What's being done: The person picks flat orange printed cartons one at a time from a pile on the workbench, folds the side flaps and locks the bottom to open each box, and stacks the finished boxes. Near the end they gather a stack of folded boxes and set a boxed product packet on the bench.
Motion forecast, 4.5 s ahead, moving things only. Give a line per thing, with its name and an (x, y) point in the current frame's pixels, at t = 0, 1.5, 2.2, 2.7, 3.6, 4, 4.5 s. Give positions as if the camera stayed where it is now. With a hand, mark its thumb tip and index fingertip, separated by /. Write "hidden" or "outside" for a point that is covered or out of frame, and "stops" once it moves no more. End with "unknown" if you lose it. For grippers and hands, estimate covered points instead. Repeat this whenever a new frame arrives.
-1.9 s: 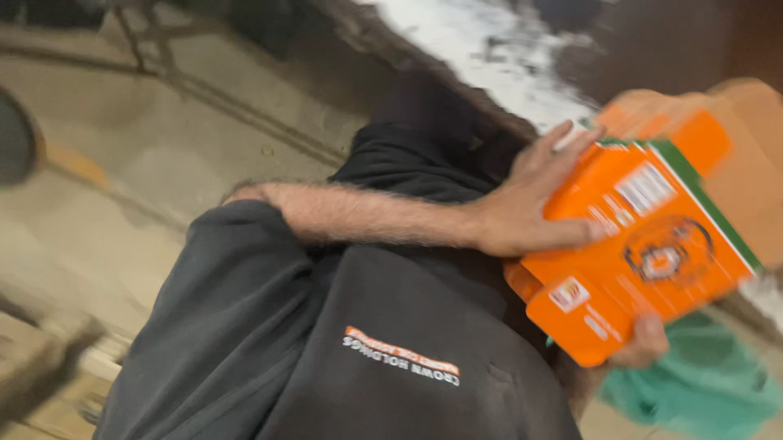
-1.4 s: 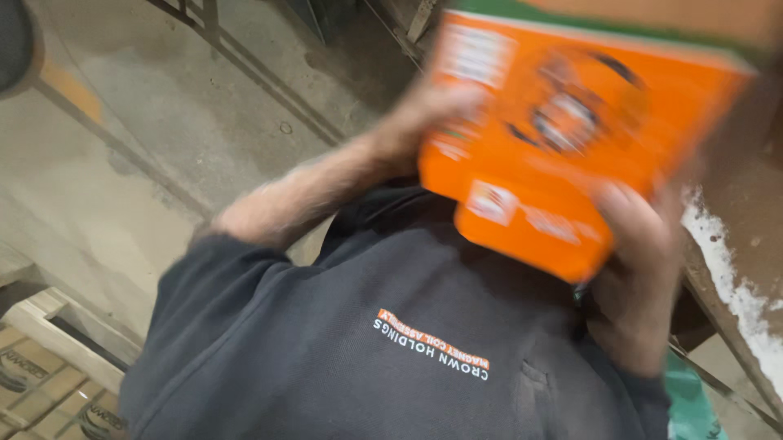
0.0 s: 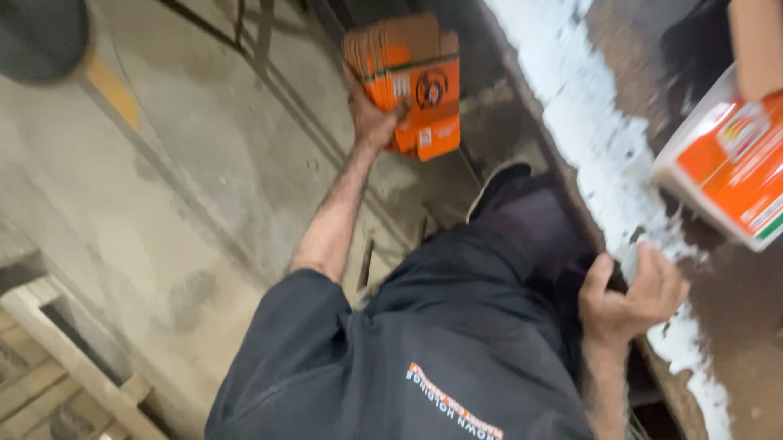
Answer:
stack of flat orange cartons: (412, 88) outside outside outside outside hidden hidden
stack of orange spare parts packets: (732, 165) (732, 165) (732, 165) (732, 165) (732, 165) (707, 197) (667, 257)
left hand: (414, 94)/(342, 51) outside (618, 240)/(652, 222) (620, 234)/(641, 210) (678, 138)/(678, 74) (677, 205)/(668, 152) (693, 224)/(696, 178)
right hand: (610, 261)/(643, 249) (586, 250)/(620, 235) (639, 319)/(669, 311) (639, 308)/(678, 305) (734, 292)/(767, 266) (716, 237)/(756, 220) (669, 300)/(695, 285)

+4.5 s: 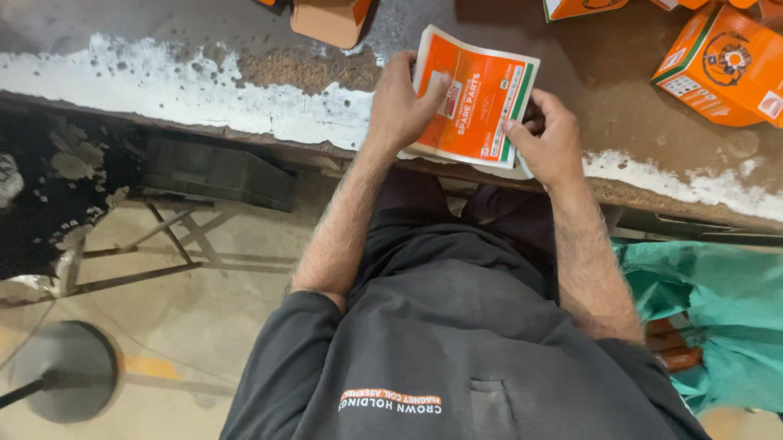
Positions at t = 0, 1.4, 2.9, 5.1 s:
stack of orange spare parts packets: (472, 104) (518, 114) (577, 110) (463, 86)
left hand: (446, 74)/(418, 52) (508, 104)/(522, 61) (462, 146)/(439, 83) (447, 53)/(418, 4)
right hand: (509, 124)/(514, 98) (522, 120)/(551, 90) (631, 113)/(641, 89) (514, 46)/(535, 3)

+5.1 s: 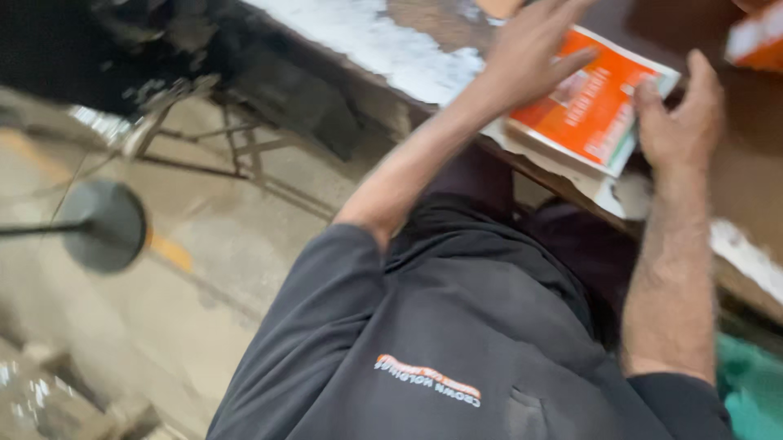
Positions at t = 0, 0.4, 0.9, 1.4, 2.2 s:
stack of orange spare parts packets: (590, 100) (583, 101) (577, 95) (578, 85) (578, 78)
left hand: (594, 59)/outside (541, 140)/(517, 56) (515, 150)/(505, 50) (533, 144)/(507, 56) (528, 140)/(507, 55)
right hand: (660, 78)/(707, 39) (593, 180)/(681, 123) (558, 165)/(657, 117) (559, 163)/(653, 108) (564, 160)/(643, 108)

